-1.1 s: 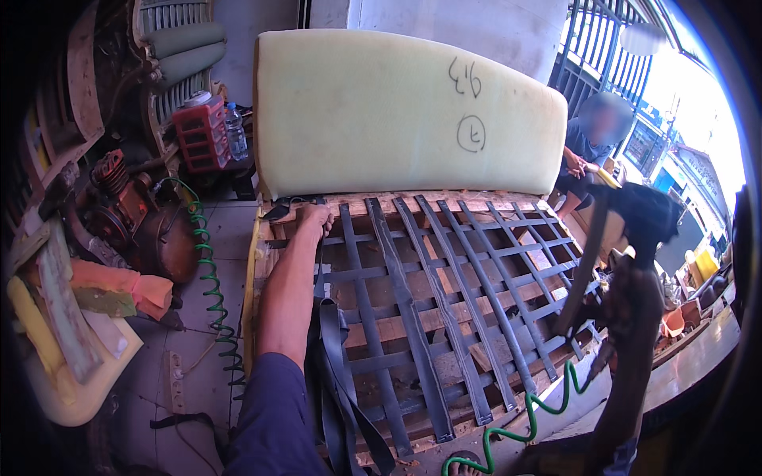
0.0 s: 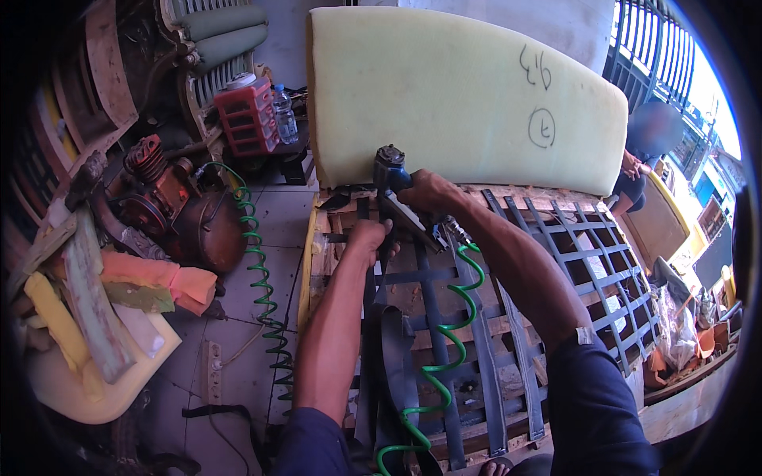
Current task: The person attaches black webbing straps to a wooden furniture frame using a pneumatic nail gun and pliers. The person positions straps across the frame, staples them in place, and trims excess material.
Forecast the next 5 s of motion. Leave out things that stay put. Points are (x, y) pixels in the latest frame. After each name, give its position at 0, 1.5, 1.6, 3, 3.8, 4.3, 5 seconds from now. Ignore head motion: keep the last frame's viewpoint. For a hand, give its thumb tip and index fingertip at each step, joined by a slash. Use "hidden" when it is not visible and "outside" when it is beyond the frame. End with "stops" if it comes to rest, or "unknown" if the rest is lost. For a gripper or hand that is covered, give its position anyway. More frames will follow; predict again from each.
blue pneumatic staple gun: (396, 187) (397, 178) (396, 172) (580, 357) (564, 347) (571, 355) (571, 355)
long black webbing strap: (392, 339) (400, 325) (400, 321) (392, 331) (342, 383) (451, 426) (418, 427)
left hand: (391, 220)/(395, 227) (391, 208)/(394, 209) (390, 207)/(394, 208) (393, 304)/(372, 293) outside (478, 463)/(454, 465) (429, 423)/(413, 409)
right hand: (402, 194)/(415, 199) (396, 189)/(410, 191) (397, 188)/(410, 190) (577, 389)/(569, 380) (562, 357)/(565, 361) (469, 379)/(477, 348) outside

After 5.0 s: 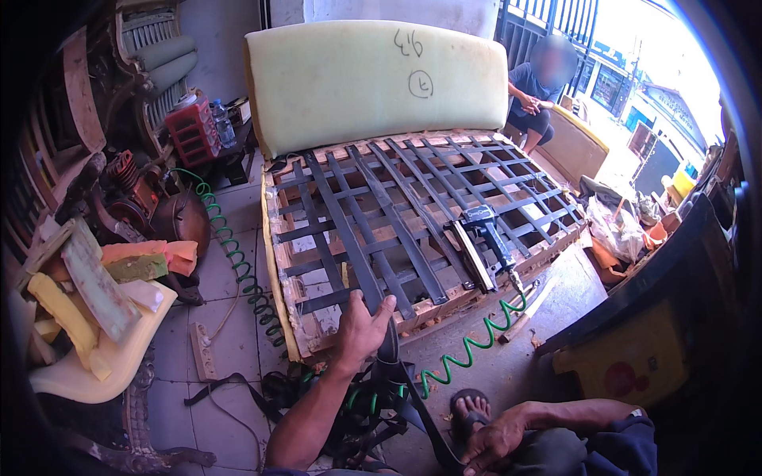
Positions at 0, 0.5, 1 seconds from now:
long black webbing strap: (376, 306) (374, 331) (371, 353)
left hand: (384, 301)/(369, 298) (384, 342)/(393, 352) (379, 364)/(388, 372)
right hand: (467, 460)/(471, 464) (409, 332)/(413, 334) (410, 329)/(412, 328)

